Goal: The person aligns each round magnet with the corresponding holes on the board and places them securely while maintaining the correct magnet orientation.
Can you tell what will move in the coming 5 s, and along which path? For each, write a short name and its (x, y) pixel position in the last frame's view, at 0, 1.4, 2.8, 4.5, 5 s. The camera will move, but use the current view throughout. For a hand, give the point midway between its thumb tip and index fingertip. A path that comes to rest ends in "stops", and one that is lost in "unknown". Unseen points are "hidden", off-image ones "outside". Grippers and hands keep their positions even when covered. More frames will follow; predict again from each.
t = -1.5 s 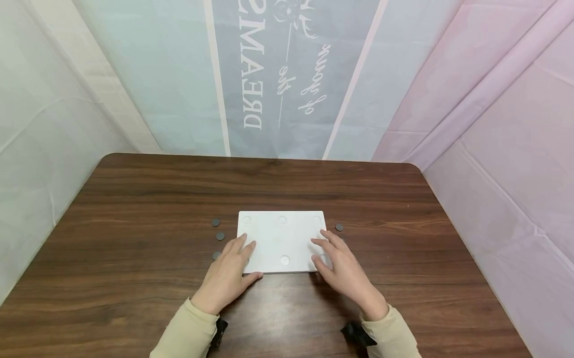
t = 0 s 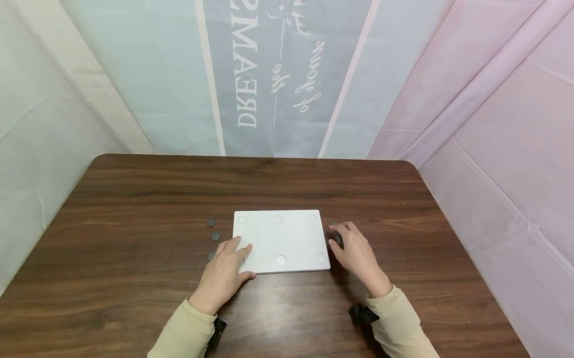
round dark gray magnet: hidden (335, 224) (335, 225) (328, 218) (317, 216)
right hand: (335, 236) (338, 226) (338, 227) (331, 218) (322, 216)

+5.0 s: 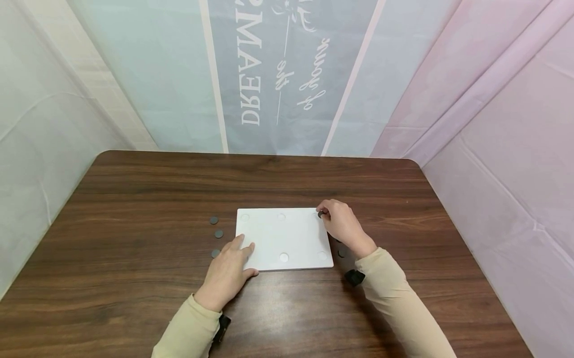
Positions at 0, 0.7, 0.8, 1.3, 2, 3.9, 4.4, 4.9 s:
round dark gray magnet: (320, 215) (307, 216) (305, 216) (296, 216) (286, 217) stops
right hand: (326, 215) (312, 216) (309, 216) (300, 216) (291, 217) (285, 216) stops

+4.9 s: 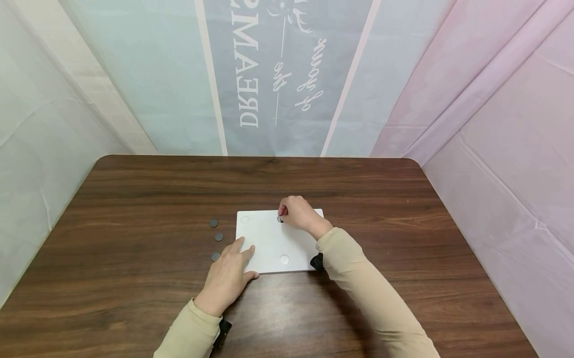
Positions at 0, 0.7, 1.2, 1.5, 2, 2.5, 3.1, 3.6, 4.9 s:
right hand: (285, 217) (286, 219) (286, 220) (288, 223) (303, 228) (315, 230) (326, 232) (332, 234) (344, 241)

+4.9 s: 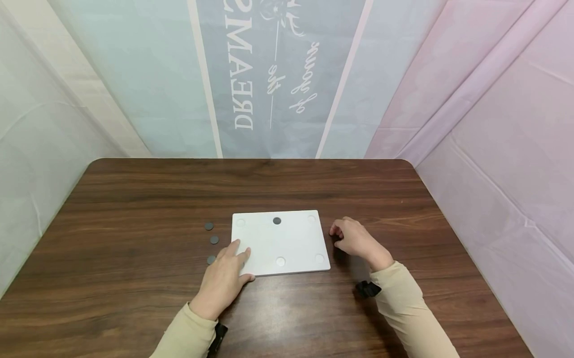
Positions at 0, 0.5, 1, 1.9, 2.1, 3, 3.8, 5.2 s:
round dark gray magnet: (336, 238) (335, 238) (335, 236) (331, 232) (330, 230) (322, 223) (315, 219) (311, 219)
right hand: (340, 242) (340, 241) (339, 241) (337, 234) (336, 231) (329, 223) (321, 219) (316, 218)

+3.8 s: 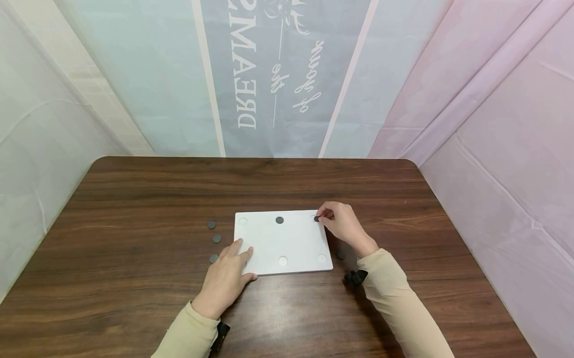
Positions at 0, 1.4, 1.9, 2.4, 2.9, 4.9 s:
right hand: (324, 219) (319, 217) (319, 218) (319, 219) (318, 219) (328, 233)

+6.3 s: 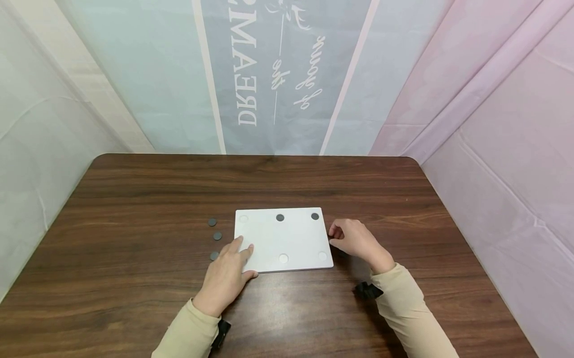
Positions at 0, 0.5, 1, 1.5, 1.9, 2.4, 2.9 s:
right hand: (337, 241) (339, 246) (342, 250) (344, 253) (345, 253) (344, 250) (341, 248)

